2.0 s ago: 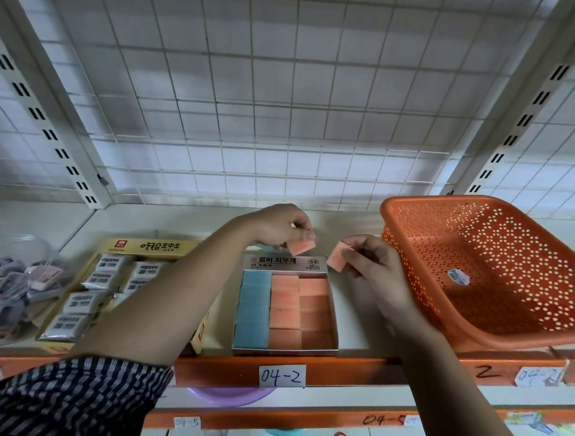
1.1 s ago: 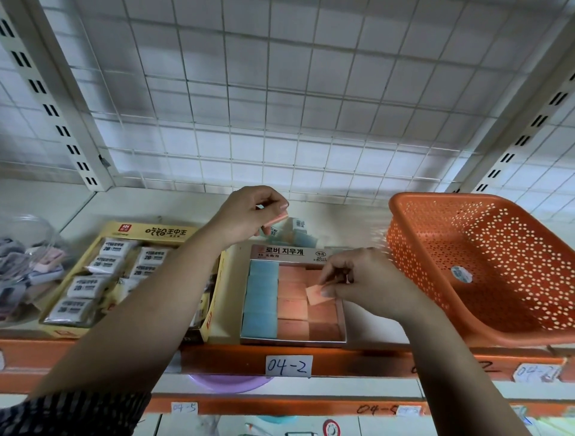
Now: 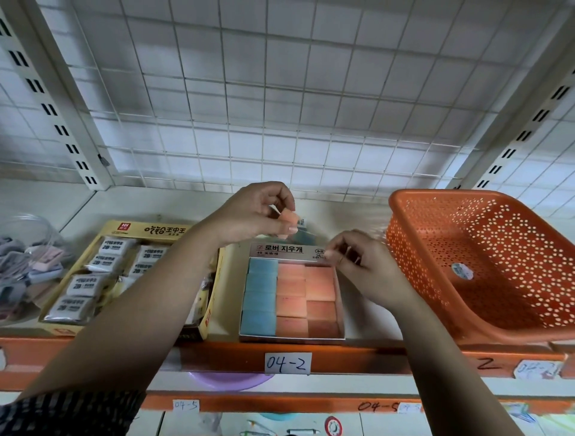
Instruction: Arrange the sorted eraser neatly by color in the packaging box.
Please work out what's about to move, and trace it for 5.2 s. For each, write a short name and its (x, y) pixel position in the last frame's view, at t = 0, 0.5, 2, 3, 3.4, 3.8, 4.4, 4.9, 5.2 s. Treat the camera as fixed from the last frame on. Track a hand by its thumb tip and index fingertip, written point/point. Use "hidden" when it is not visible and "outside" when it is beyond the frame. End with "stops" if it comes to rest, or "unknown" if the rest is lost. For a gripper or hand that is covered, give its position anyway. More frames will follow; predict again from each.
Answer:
pink eraser: (287, 218) (320, 296) (323, 308) stops
pink eraser: hidden hidden hidden (303, 232) (300, 216) (282, 242) (325, 303) (328, 325) (326, 327)
blue eraser: (304, 237) (304, 237) (304, 236) (344, 239) (336, 243) (329, 245) (335, 247) stops
left hand: (294, 233)/(292, 214) (318, 295)/(321, 284) (296, 242)/(290, 240) (306, 241)/(309, 232) (305, 222)/(305, 215) (289, 230)/(286, 224) (315, 305)/(320, 295) (332, 320)/(330, 313) (329, 323)/(328, 316)
right hand: (326, 254)/(329, 255) (340, 249)/(337, 241) (312, 235)/(312, 230) (346, 236)/(341, 230) (338, 239)/(341, 234) (329, 243)/(326, 225) (336, 245)/(335, 229) stops

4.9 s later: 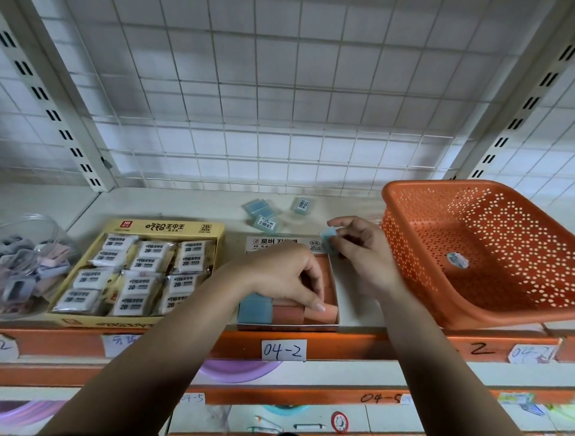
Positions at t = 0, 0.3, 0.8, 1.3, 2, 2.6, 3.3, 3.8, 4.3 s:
blue eraser: (329, 240) (329, 240) (331, 237) (301, 252) (287, 260) stops
blue eraser: (265, 224) (265, 224) (265, 224) (265, 224) (265, 224) (265, 224) (289, 212) (315, 220) (309, 236)
left hand: (325, 308)/(324, 301) (323, 311)/(322, 305) (309, 265)/(305, 254) (257, 224)/(259, 221) (252, 225)/(255, 224) (245, 208)/(247, 211) (251, 187)/(255, 189) (261, 211)/(259, 197) (258, 209)/(256, 204)
right hand: (330, 240)/(328, 223) (330, 240)/(328, 224) (328, 231)/(330, 219) (309, 244)/(316, 239) (280, 270)/(286, 258) (282, 218)/(280, 218) (283, 212)/(286, 213) (314, 236)/(327, 224) (310, 250)/(318, 226)

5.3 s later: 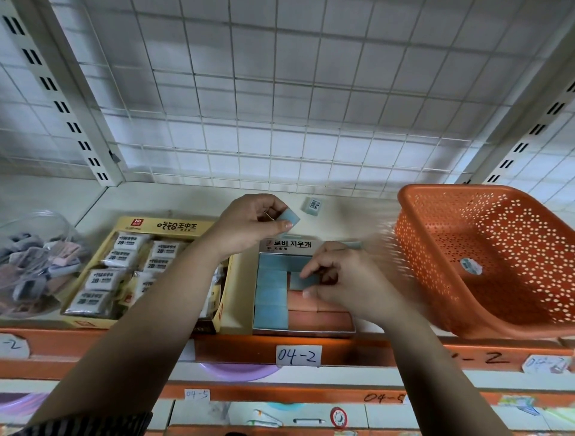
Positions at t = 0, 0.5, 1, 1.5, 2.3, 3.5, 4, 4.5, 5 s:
blue eraser: (287, 218) (291, 225) (301, 252) (309, 300) (302, 295) stops
blue eraser: (313, 206) (313, 206) (313, 206) (313, 206) (313, 206) (323, 212) (344, 236) (319, 267) (317, 317)
blue eraser: (277, 216) (277, 216) (277, 216) (277, 216) (277, 216) (277, 216) (282, 216) (284, 212) (268, 231)
left hand: (291, 226)/(291, 219) (289, 238)/(303, 210) (309, 259)/(309, 244) (309, 295)/(306, 288) (319, 308)/(305, 286) (259, 200)/(260, 206) (276, 219)/(279, 211) (290, 223)/(292, 211) (277, 239)/(280, 227)
right hand: (305, 296)/(300, 277) (316, 250)/(317, 249) (330, 248)/(329, 247) (329, 250)/(328, 249) (328, 250)/(328, 249) (318, 215)/(319, 211) (324, 249)/(352, 236) (323, 275)/(327, 260) (314, 315)/(316, 307)

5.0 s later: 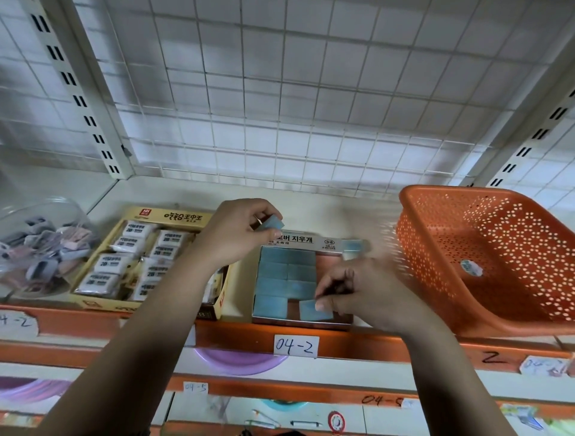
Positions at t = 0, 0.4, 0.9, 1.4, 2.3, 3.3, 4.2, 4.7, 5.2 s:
blue eraser: (315, 309) (301, 310) stops
blue eraser: (270, 224) (269, 223) (271, 223) (306, 237) (332, 259) stops
blue eraser: (353, 245) (353, 245) (353, 245) (353, 245) (353, 245) (353, 245) (359, 235) (346, 236) (347, 257)
blue eraser: hidden hidden hidden hidden hidden hidden hidden (291, 219) (301, 239)
left hand: (279, 232)/(283, 221) (278, 230)/(281, 218) (282, 231)/(284, 218) (304, 244)/(313, 228) (333, 256)/(324, 251) (302, 214)/(298, 218) (309, 234)/(300, 235) (305, 208)/(302, 210) (310, 221)/(310, 227)
right hand: (312, 307)/(315, 299) (302, 316)/(309, 298) (299, 302)/(309, 288) (339, 243)/(339, 241) (351, 240)/(349, 240) (353, 246)/(348, 239) (354, 240)/(354, 230) (337, 249)/(338, 214) (341, 260)/(343, 244)

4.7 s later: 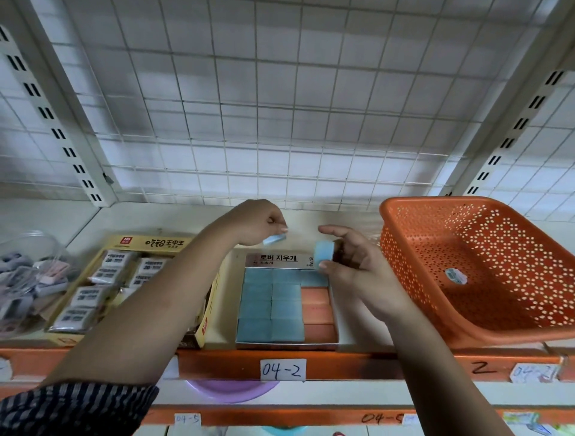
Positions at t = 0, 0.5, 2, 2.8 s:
blue eraser: (323, 254) (324, 277) (316, 295) (326, 293)
blue eraser: (274, 238) (283, 259) (275, 268) (325, 309)
left hand: (287, 226)/(285, 228) (291, 241)/(291, 246) (283, 250)/(286, 254) (325, 304)/(322, 298)
right hand: (319, 266)/(318, 231) (322, 279)/(324, 262) (307, 301)/(305, 290) (340, 270)/(333, 270)

